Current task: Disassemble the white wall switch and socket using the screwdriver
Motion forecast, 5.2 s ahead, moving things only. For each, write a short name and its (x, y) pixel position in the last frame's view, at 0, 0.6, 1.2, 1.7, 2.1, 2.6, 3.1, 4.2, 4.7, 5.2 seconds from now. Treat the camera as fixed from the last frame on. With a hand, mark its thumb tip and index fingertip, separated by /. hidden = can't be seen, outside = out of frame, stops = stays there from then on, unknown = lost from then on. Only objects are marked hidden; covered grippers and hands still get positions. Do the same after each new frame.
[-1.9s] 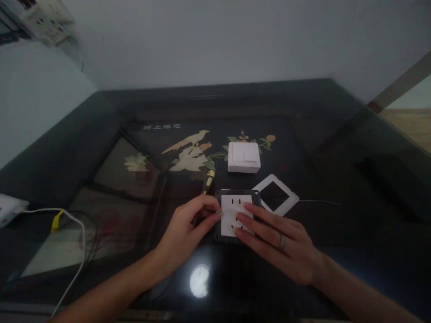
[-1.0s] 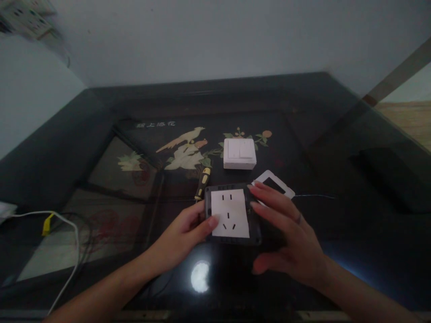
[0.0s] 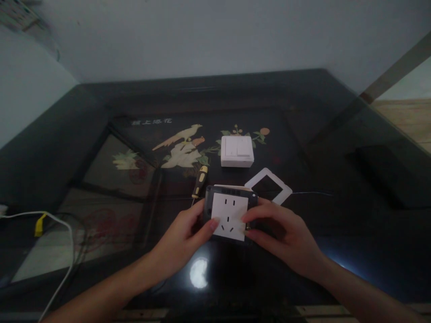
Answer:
white five-hole socket module with dark backing: hidden (230, 225) (196, 184) (161, 166) (150, 156) (152, 160) (160, 168) (119, 162) stops
white open mounting box: (232, 188) (232, 188) (232, 188) (232, 188) (232, 188) (234, 212) (239, 222) (177, 241) (154, 199) (144, 202)
white square cover frame: (268, 188) (268, 188) (268, 188) (268, 188) (268, 194) (271, 193) (272, 202) (215, 206) (187, 174) (182, 177)
yellow and black screwdriver: (199, 184) (199, 184) (199, 184) (199, 184) (199, 184) (199, 184) (199, 184) hidden (213, 147) (213, 147)
left hand: (222, 218)/(226, 210) (223, 223)/(227, 216) (188, 177)/(191, 179) (157, 163)/(155, 173) (147, 157)/(146, 166) (153, 162)/(152, 155) (154, 173)/(157, 162) unknown
right hand: (245, 229)/(241, 223) (251, 227)/(246, 236) (265, 191)/(266, 191) (263, 189)/(257, 190) (266, 189)/(254, 194) (244, 204)/(258, 198) (248, 204)/(252, 204) (193, 218)/(201, 215) (174, 196)/(176, 184) unknown

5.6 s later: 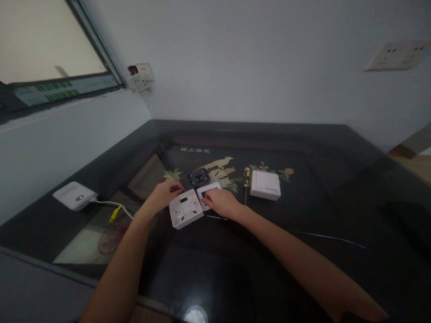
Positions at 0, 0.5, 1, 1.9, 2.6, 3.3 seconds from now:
yellow and black screwdriver: (247, 179) (247, 179) (247, 179) (247, 179) (246, 173) (297, 177)
white wall switch box: (265, 185) (265, 185) (265, 185) (260, 197) (254, 233) (256, 235)
left hand: (184, 189)/(184, 186) (218, 182)/(216, 176) (208, 182)/(207, 175) (266, 217)/(255, 174) (266, 264)/(249, 204) (270, 272)/(250, 204)

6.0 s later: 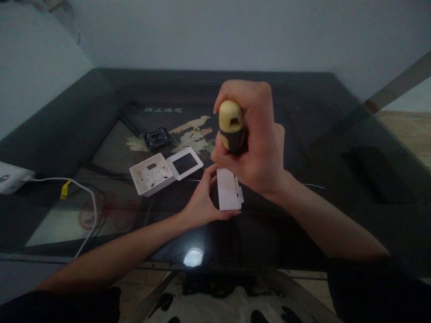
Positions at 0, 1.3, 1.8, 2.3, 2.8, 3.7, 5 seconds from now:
yellow and black screwdriver: (232, 135) hidden hidden hidden (234, 152) hidden (223, 145)
white wall switch box: (229, 190) (231, 192) (231, 193) (232, 192) (231, 188) (231, 190) (236, 195)
left hand: (242, 214)/(226, 167) (244, 215)/(227, 168) (244, 213)/(228, 171) (245, 212)/(231, 173) (244, 214)/(227, 168) (243, 213)/(228, 169) (248, 214)/(233, 174)

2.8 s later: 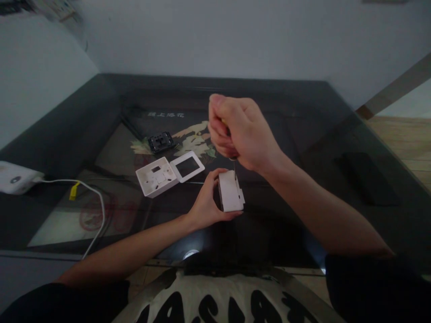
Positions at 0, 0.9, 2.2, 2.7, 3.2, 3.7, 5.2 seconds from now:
yellow and black screwdriver: (234, 161) hidden (226, 155) (232, 153) (254, 156) (273, 159) (247, 159)
white wall switch box: (230, 191) (230, 192) (235, 197) (238, 198) (234, 193) (235, 193) hidden
left hand: (242, 215)/(227, 173) (241, 214)/(228, 173) (245, 215)/(232, 178) (246, 216)/(234, 178) (245, 214)/(234, 176) (246, 217)/(237, 173) (244, 214)/(239, 186)
right hand: (198, 89)/(226, 131) (201, 100)/(228, 151) (199, 150)/(225, 171) (206, 146)/(230, 168) (194, 137)/(225, 161) (297, 59)/(315, 131) unknown

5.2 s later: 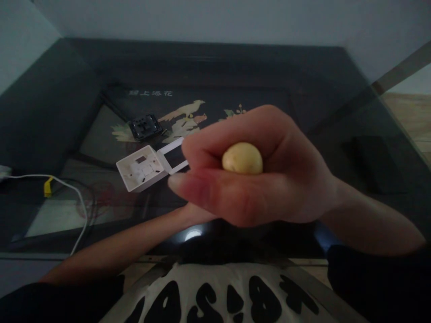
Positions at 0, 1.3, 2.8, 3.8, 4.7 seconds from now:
yellow and black screwdriver: hidden hidden (270, 165) (270, 165) (254, 169)
white square cover frame: hidden hidden hidden (267, 143) (244, 145)
left hand: (241, 209)/(235, 177) (239, 212)/(229, 162) (229, 207)/(223, 151) (227, 211)/(232, 162) (230, 214)/(242, 186)

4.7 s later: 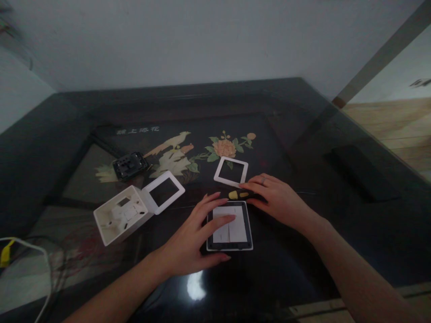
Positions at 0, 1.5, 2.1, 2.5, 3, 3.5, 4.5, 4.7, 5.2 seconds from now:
yellow and black screwdriver: (245, 195) (281, 178) (276, 180) (273, 199) (269, 208) (267, 211) (264, 213) (266, 212) (269, 213)
white wall switch box: (229, 225) (216, 212) (215, 211) (217, 213) stops
left hand: (226, 254)/(235, 217) (219, 231)/(221, 196) (218, 230)/(220, 197) (218, 233)/(225, 199) (221, 234)/(228, 199) (220, 235)/(227, 200) (222, 224)/(225, 197) stops
right hand: (247, 195)/(236, 185) (275, 181)/(298, 164) (268, 186)/(277, 177) (272, 201)/(264, 195) (271, 210)/(265, 207) (264, 213)/(261, 211) (261, 213)/(256, 216) (264, 214)/(257, 210) (272, 212)/(263, 207)

